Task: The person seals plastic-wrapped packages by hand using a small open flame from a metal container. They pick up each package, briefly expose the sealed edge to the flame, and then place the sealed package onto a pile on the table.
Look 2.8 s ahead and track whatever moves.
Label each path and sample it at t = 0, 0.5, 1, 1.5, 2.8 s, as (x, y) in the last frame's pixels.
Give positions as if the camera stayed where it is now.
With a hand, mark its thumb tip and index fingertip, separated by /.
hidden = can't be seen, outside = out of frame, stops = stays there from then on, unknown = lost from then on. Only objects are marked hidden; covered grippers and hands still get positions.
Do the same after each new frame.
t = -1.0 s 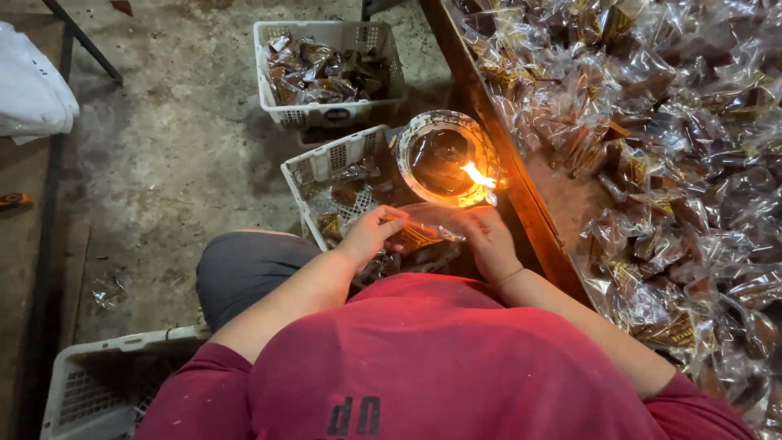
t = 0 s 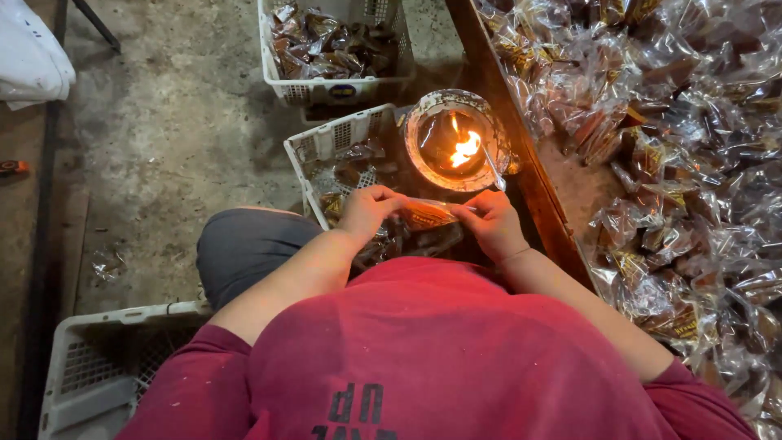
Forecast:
clear plastic packet with brown contents: (426, 214) (427, 218) (467, 193) (416, 202) hidden
left hand: (405, 200)/(404, 201) (433, 241)/(429, 222) (427, 233)/(422, 213) (419, 214)/(421, 194) (392, 214)/(387, 210)
right hand: (450, 212)/(456, 211) (455, 194)/(459, 190) (474, 164)/(472, 174) (425, 212)/(425, 216) (686, 217)/(671, 224)

